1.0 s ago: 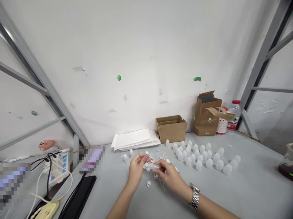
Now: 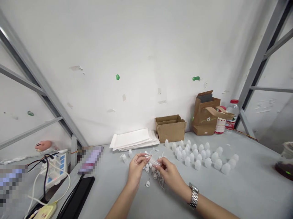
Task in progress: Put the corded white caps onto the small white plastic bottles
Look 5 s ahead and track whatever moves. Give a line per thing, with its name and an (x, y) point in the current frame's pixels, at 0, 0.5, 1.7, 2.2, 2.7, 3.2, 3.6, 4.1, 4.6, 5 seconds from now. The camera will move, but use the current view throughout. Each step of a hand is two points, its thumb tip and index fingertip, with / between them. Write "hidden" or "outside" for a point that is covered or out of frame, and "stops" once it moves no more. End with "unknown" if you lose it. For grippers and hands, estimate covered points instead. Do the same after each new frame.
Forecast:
small translucent white bottle: (155, 162) (155, 158) (155, 159) (155, 162) (155, 162) (155, 162) (155, 162) (153, 160) (112, 170) (117, 164)
corded white cap: (149, 159) (151, 155) (151, 155) (149, 159) (149, 158) (149, 158) (149, 159) (150, 158) (112, 168) (117, 162)
left hand: (150, 158)/(146, 155) (153, 160)/(152, 161) (143, 153)/(145, 152) (143, 154)/(145, 149) (143, 154)/(145, 151) (144, 155)/(145, 151) (145, 154)/(147, 151) (150, 156)/(152, 152) (118, 169)/(116, 167) (121, 163)/(119, 162)
right hand: (155, 164)/(157, 167) (159, 156)/(159, 166) (159, 157)/(160, 164) (157, 162)/(158, 166) (157, 162)/(158, 167) (156, 163)/(157, 167) (157, 164)/(158, 167) (157, 161)/(157, 167) (153, 168)/(150, 166) (153, 170)/(149, 168)

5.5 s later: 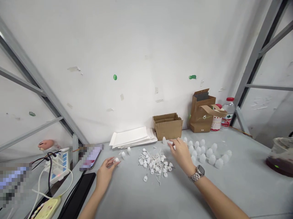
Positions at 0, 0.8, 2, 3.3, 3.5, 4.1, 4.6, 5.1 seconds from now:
small translucent white bottle: (173, 147) (174, 147) (151, 164) (149, 164) (148, 162) (150, 162) (148, 165) (151, 164)
left hand: (118, 160)/(114, 158) (135, 163)/(140, 158) (140, 152)/(140, 153) (145, 156)/(152, 158) (145, 156)/(151, 156) (147, 157)/(151, 156) (146, 157)/(152, 160) (149, 159)/(151, 158)
right hand: (168, 144)/(168, 143) (169, 144)/(169, 147) (149, 166)/(148, 165) (150, 164)/(149, 172) (149, 165)/(149, 171) (149, 165)/(151, 166) (148, 164)/(149, 174) (151, 164)/(151, 167)

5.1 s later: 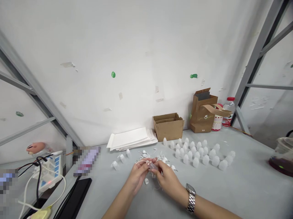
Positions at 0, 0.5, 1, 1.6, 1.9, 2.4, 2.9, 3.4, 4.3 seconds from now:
left hand: (150, 162)/(152, 161) (146, 160)/(151, 160) (151, 162)/(155, 158) (147, 159)/(152, 161) (145, 157)/(151, 158) (148, 159)/(153, 158) (147, 160)/(151, 160) (149, 163)/(153, 160) (146, 159)/(153, 160)
right hand: (152, 168)/(153, 171) (150, 168)/(151, 175) (153, 169)/(151, 169) (152, 167)/(148, 175) (153, 165)/(150, 173) (153, 164)/(151, 172) (151, 166)/(149, 174) (150, 168)/(153, 176) (153, 166)/(150, 176)

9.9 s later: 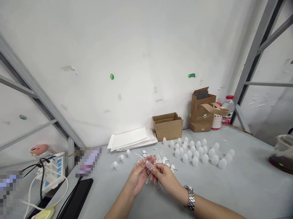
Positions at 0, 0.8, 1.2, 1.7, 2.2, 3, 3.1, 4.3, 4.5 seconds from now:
small translucent white bottle: (150, 166) (150, 166) (150, 166) (150, 166) (150, 168) (156, 153) (155, 154) (154, 158) (153, 163)
corded white cap: (147, 181) (147, 181) (147, 181) (147, 181) (147, 181) hidden hidden (141, 157) (147, 160)
left hand: (146, 160)/(150, 157) (147, 159)/(151, 158) (147, 162)/(149, 160) (145, 159)/(150, 158) (148, 162)/(151, 159) (151, 174)/(143, 183) (150, 176)/(143, 183) (141, 156)/(141, 155) (142, 157)/(144, 156)
right hand: (149, 165)/(151, 175) (152, 163)/(150, 174) (152, 163)/(150, 175) (153, 162)/(150, 174) (150, 167)/(151, 174) (158, 154)/(157, 161) (157, 155)/(157, 162) (154, 160)/(156, 160) (153, 165)/(154, 163)

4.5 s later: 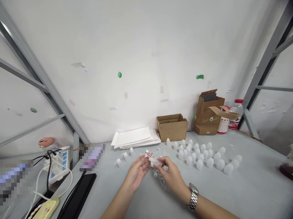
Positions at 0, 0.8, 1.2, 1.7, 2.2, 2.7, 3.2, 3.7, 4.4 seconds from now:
left hand: (145, 156)/(147, 155) (149, 158)/(151, 160) (150, 158)/(154, 159) (150, 158)/(153, 157) (149, 158)/(152, 157) (151, 161)/(154, 159) (152, 163)/(152, 166) (148, 158)/(149, 158) (142, 156)/(143, 152)
right hand: (156, 164)/(157, 162) (157, 165)/(155, 166) (156, 162)/(155, 167) (156, 160)/(156, 172) (156, 161)/(154, 170) (158, 158)/(156, 172) (160, 156)/(160, 167) (160, 156)/(160, 161) (156, 167)/(155, 167)

